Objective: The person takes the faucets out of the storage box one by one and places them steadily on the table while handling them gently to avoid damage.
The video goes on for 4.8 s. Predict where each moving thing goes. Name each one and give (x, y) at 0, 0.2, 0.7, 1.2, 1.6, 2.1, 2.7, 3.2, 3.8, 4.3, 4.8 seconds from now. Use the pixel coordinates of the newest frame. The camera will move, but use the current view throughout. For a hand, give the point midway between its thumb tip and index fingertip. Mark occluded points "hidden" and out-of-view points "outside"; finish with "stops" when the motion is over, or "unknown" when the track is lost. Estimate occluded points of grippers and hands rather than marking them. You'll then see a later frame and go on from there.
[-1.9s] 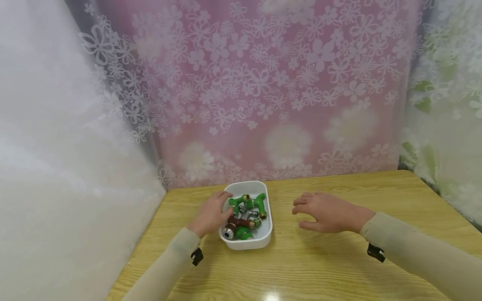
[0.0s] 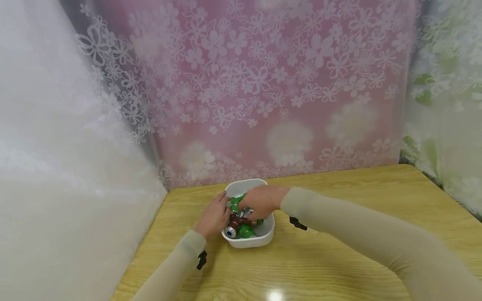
brown faucet: (236, 222) (236, 222) (237, 222) (236, 226) (237, 225) (240, 217) (259, 205) (278, 198) (288, 199) (286, 201) (282, 203)
right hand: (250, 216) (246, 217) (243, 224) (244, 225) (244, 224) (245, 216) (262, 205) (281, 199) (293, 200) (290, 203) (286, 203)

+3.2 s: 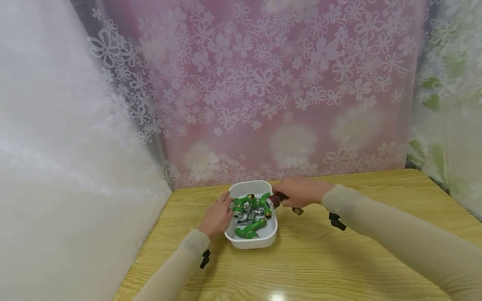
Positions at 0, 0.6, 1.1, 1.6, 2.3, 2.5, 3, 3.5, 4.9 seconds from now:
brown faucet: (280, 199) (291, 200) (289, 202) (285, 205) stops
right hand: (284, 201) (296, 202) (293, 205) (289, 205) (289, 204) (289, 204) (288, 204) (288, 204) (269, 190)

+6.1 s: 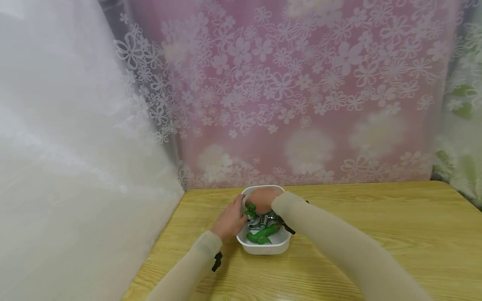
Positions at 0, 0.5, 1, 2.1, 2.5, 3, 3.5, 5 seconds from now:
green faucet: (252, 208) (251, 211) (252, 211) (260, 205) (267, 205) (283, 203) (300, 205) (324, 208)
right hand: (256, 209) (256, 211) (258, 209) (265, 204) (272, 206) (285, 206) (301, 206) (326, 211)

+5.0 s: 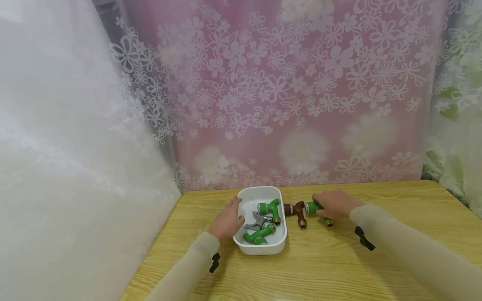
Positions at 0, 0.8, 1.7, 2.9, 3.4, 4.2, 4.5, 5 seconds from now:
right hand: (321, 211) (318, 210) (317, 207) (282, 201) (274, 203) (265, 204) (265, 204) (262, 207)

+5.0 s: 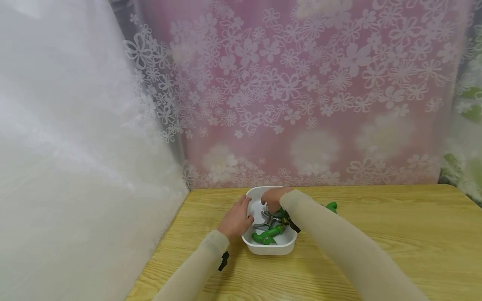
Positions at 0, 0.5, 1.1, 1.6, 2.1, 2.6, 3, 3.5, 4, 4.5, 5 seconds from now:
green faucet: (280, 212) (280, 212) (281, 211) (280, 208) (280, 206) (282, 207) (288, 207) (304, 206) (321, 206) (336, 206) (348, 209)
right hand: (271, 208) (273, 211) (272, 208) (271, 205) (272, 203) (272, 205) (278, 205) (296, 204) (312, 204) (325, 205) (338, 208)

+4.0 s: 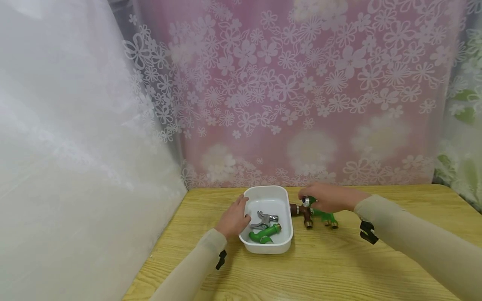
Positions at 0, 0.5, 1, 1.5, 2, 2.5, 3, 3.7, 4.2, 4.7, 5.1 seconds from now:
green faucet: (317, 205) (330, 205) (343, 208) (349, 211) (350, 211) (350, 212) (350, 212) (349, 211) (349, 211) (355, 212) (355, 212)
right hand: (308, 203) (321, 205) (334, 207) (340, 209) (339, 207) (340, 210) (342, 209) (340, 208) (340, 208) (323, 209) (306, 207)

